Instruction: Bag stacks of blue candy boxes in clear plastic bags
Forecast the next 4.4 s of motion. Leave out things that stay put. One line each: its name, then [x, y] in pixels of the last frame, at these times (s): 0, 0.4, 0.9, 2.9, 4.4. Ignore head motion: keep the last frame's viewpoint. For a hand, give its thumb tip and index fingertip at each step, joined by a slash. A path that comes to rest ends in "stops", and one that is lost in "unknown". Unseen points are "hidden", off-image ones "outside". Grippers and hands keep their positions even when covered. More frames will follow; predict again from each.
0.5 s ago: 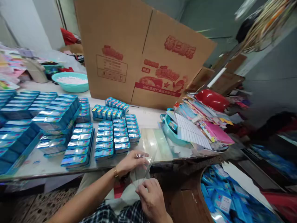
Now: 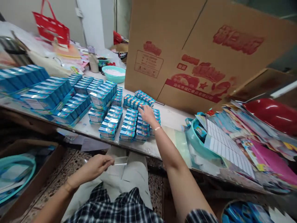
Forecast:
row of blue candy boxes: [156, 119] [156, 119] [156, 119] [156, 113] [159, 112]
row of blue candy boxes: [142, 126] [142, 132] stops
clear plastic bag: [116, 166] [125, 151] [118, 147] hidden [140, 149]
left hand: [113, 163]/[110, 170] [125, 152]/[130, 150] [111, 142]/[116, 145] [141, 138]/[143, 143] [138, 120]/[137, 119]
right hand: [139, 111]/[141, 110] [138, 115]/[139, 116] [124, 111]/[128, 112] [159, 101]/[163, 102] [156, 159]/[157, 146]

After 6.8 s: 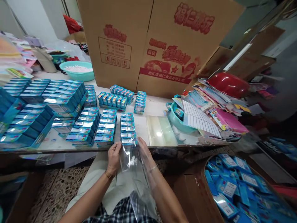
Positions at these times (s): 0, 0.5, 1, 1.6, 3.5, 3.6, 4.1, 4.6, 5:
row of blue candy boxes: [128, 129] [128, 129] [130, 136] [129, 137] [137, 130] [137, 127] [136, 130] [138, 137] [138, 137]
clear plastic bag: [137, 177] [133, 190] [130, 170] [128, 178] [136, 133] [137, 131] [137, 134] [138, 144] [138, 140]
left hand: [121, 143]/[122, 149] [120, 152]/[118, 160] [120, 149]/[121, 152] [119, 147]/[119, 149] [122, 122]/[122, 122] [122, 118]/[126, 118] [128, 118]/[132, 118] [131, 116]/[131, 115] [132, 111]/[133, 115]

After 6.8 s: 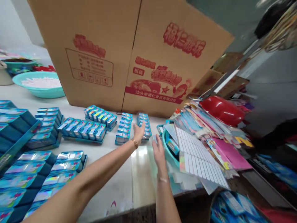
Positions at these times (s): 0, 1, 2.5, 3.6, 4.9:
row of blue candy boxes: [58, 181] [65, 183] outside stops
right hand: [153, 142]/[155, 136] [142, 182]/[144, 187] unknown

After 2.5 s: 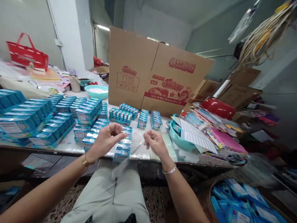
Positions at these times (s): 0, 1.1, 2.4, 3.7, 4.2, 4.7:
row of blue candy boxes: [124, 144] [124, 144] [124, 144] [125, 142] [130, 127] [130, 128]
clear plastic bag: [129, 155] [113, 178] [103, 182] [116, 187] [132, 115] [130, 129]
left hand: [126, 135]/[124, 132] [108, 133]/[108, 135] [95, 128]/[98, 130] [117, 150]/[117, 157] unknown
right hand: [144, 135]/[146, 138] [128, 179]/[126, 184] [140, 184]/[127, 183] [133, 153]/[130, 158] [136, 120]/[137, 125] [134, 130]/[133, 132]

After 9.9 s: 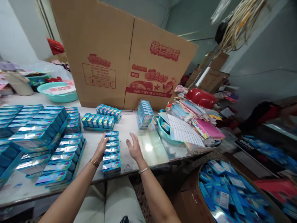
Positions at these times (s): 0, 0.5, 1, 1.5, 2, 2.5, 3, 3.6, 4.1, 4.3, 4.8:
clear plastic bag: hidden [147, 148] [150, 150] [142, 157] [114, 195] outside outside outside [123, 221] outside outside
right hand: [128, 140]/[130, 134] [147, 146]/[148, 150] [157, 144]/[155, 150] [145, 170]/[152, 154] [134, 176]/[131, 181] [120, 175]/[121, 177] [127, 178]/[125, 183] [127, 181]/[127, 185] [126, 161]/[126, 162] [124, 161]/[125, 164] [125, 178]/[122, 182]

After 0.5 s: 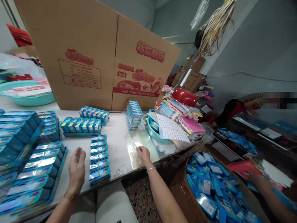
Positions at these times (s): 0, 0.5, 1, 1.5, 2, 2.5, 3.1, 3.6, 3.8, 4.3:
clear plastic bag: [137, 151] [140, 152] [132, 162] [101, 210] outside outside outside outside outside outside
right hand: [137, 148]/[138, 152] [147, 145]/[145, 151] [135, 175]/[141, 156] [124, 184]/[121, 190] [108, 186]/[109, 188] [116, 188]/[114, 193] [117, 190]/[116, 194] [115, 168]/[115, 169] [113, 168]/[114, 171] [115, 187]/[111, 191]

